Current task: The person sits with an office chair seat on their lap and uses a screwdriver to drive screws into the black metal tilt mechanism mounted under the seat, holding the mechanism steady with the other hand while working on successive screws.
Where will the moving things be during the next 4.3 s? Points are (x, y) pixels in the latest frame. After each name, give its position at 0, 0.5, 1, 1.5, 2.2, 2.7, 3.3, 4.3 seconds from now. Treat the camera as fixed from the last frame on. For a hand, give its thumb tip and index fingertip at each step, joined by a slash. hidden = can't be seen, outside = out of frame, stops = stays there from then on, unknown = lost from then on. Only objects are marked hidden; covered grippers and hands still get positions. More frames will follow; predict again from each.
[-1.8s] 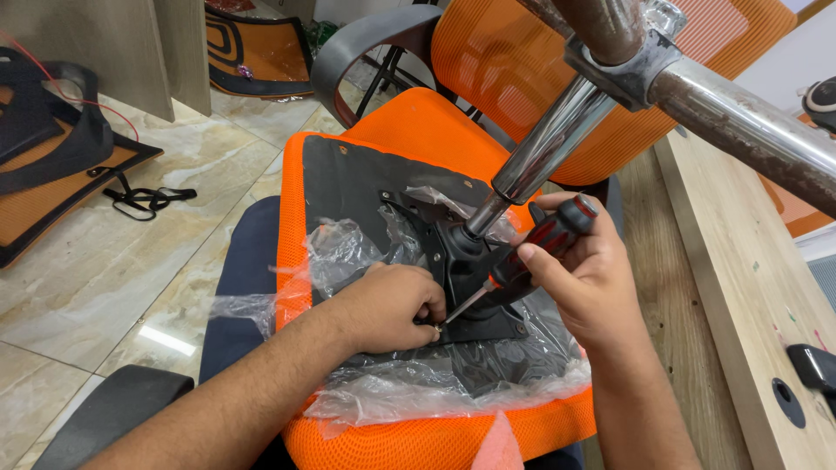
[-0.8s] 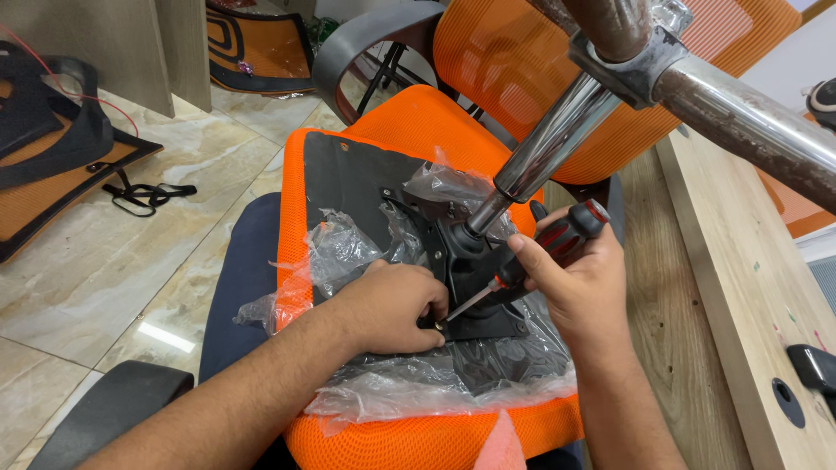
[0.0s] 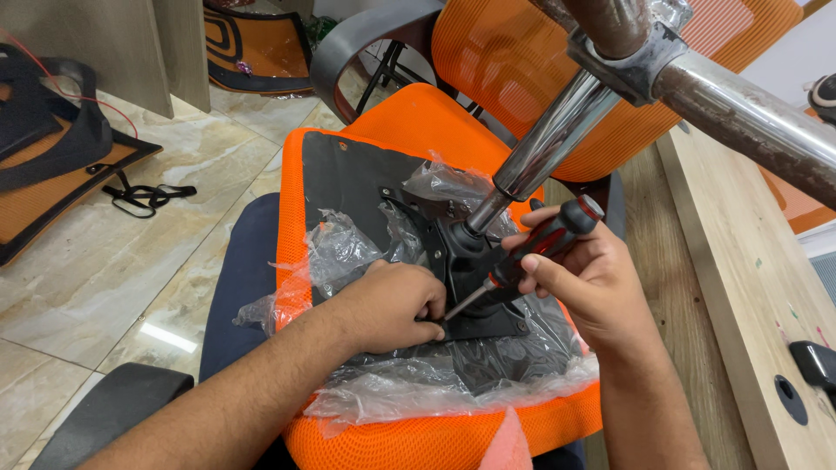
right hand: (529, 262)/(533, 223) (529, 263)/(537, 226) (526, 253)/(536, 228) (526, 256)/(538, 220) (522, 250)/(528, 226) (514, 247)/(527, 223) (508, 245)/(520, 249) (524, 269)/(521, 222)

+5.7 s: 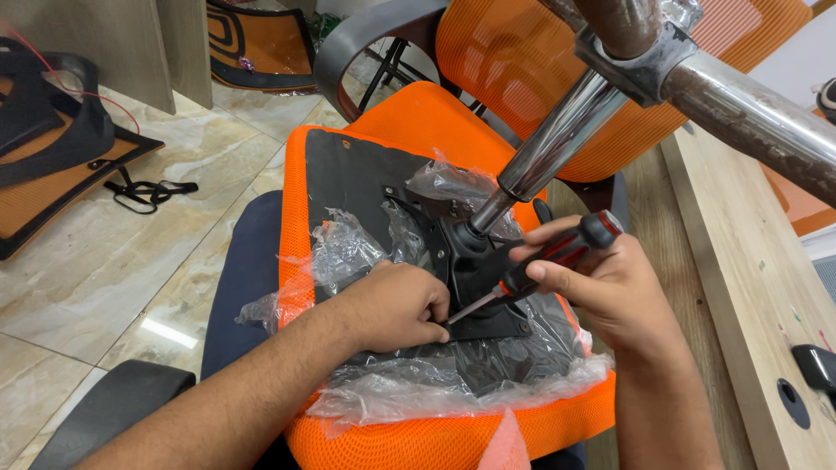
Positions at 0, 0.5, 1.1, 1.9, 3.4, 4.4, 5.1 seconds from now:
right hand: (535, 269)/(536, 237) (534, 277)/(533, 230) (528, 279)/(528, 228) (513, 249)/(524, 244) (531, 272)/(534, 235) (521, 264)/(533, 234) (524, 275)/(529, 244)

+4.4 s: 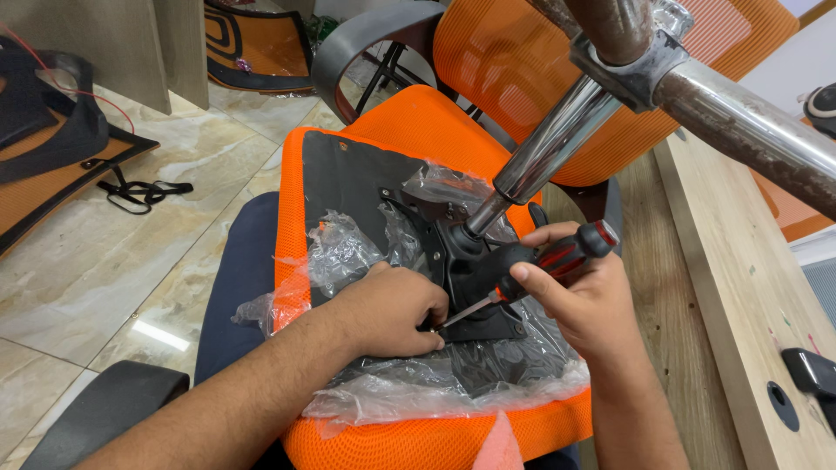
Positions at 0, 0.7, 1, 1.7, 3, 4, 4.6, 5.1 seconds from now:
right hand: (519, 269)/(531, 239) (522, 280)/(526, 249) (531, 288)/(530, 252) (512, 270)/(520, 251) (525, 293)/(536, 270) (530, 291)/(527, 260) (515, 287)/(515, 248) (523, 286)/(522, 254)

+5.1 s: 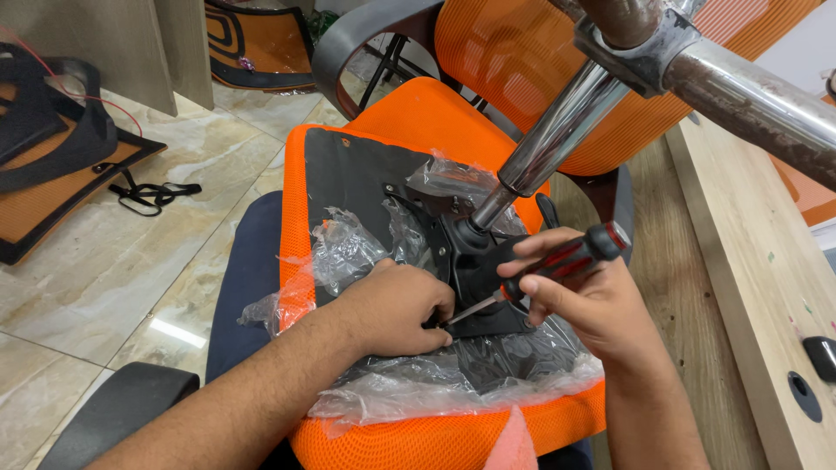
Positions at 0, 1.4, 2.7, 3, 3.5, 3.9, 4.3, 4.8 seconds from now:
red and black screwdriver: (554, 265) (532, 271) (528, 262) (521, 261) stops
right hand: (528, 280)/(526, 247) (493, 283)/(504, 260) (496, 294)/(491, 258) (479, 291)/(491, 270) (481, 292)/(482, 274) (497, 291)/(489, 259) (485, 292)/(483, 261) (482, 293)/(491, 269)

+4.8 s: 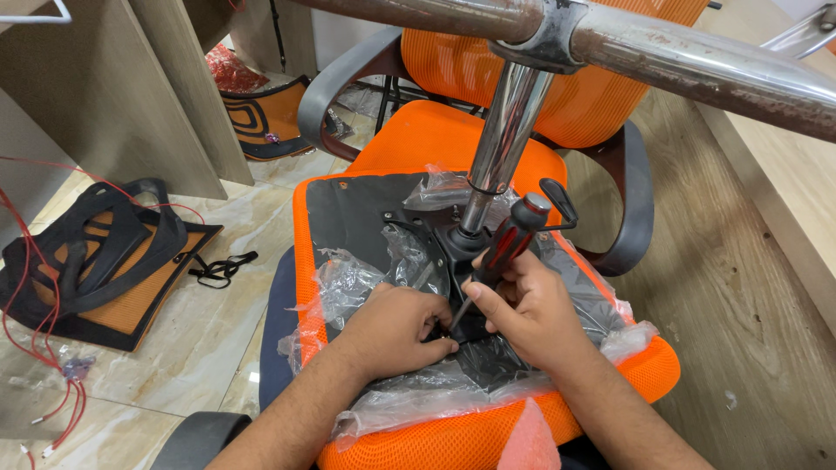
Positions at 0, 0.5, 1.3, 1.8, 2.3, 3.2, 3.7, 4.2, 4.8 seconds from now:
red and black screwdriver: (504, 245) (510, 250) (501, 243) (514, 250) (516, 251) (471, 248) (498, 241) (507, 248) (486, 247)
right hand: (473, 291)/(480, 265) (471, 297)/(472, 262) (482, 293)/(472, 251) (493, 297)/(475, 251) (476, 289)/(479, 269) (462, 301)/(453, 262) (473, 282)/(466, 248) (482, 286)/(471, 252) (467, 287)/(466, 261)

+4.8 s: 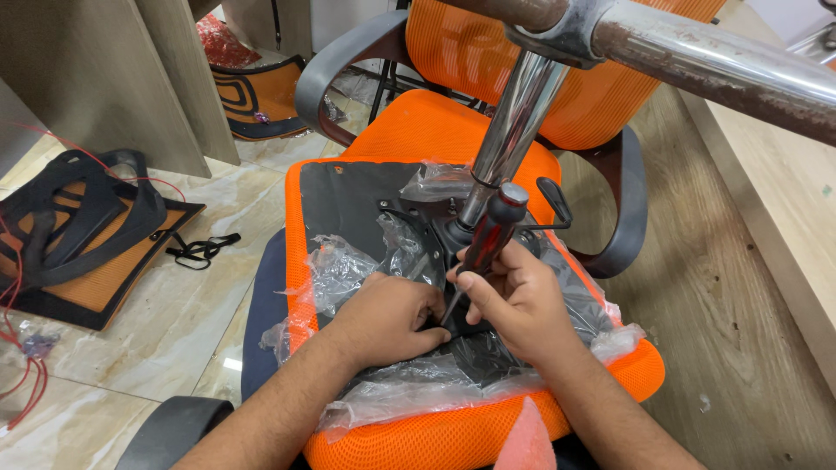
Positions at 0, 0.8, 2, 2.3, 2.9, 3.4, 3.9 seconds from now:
red and black screwdriver: (486, 240) (507, 240) (499, 236) stops
right hand: (466, 279)/(465, 254) (471, 273)/(475, 240) (476, 273)/(474, 240) (465, 271)/(479, 246) (478, 280)/(474, 241) (484, 287)/(472, 241) (475, 277)/(475, 238)

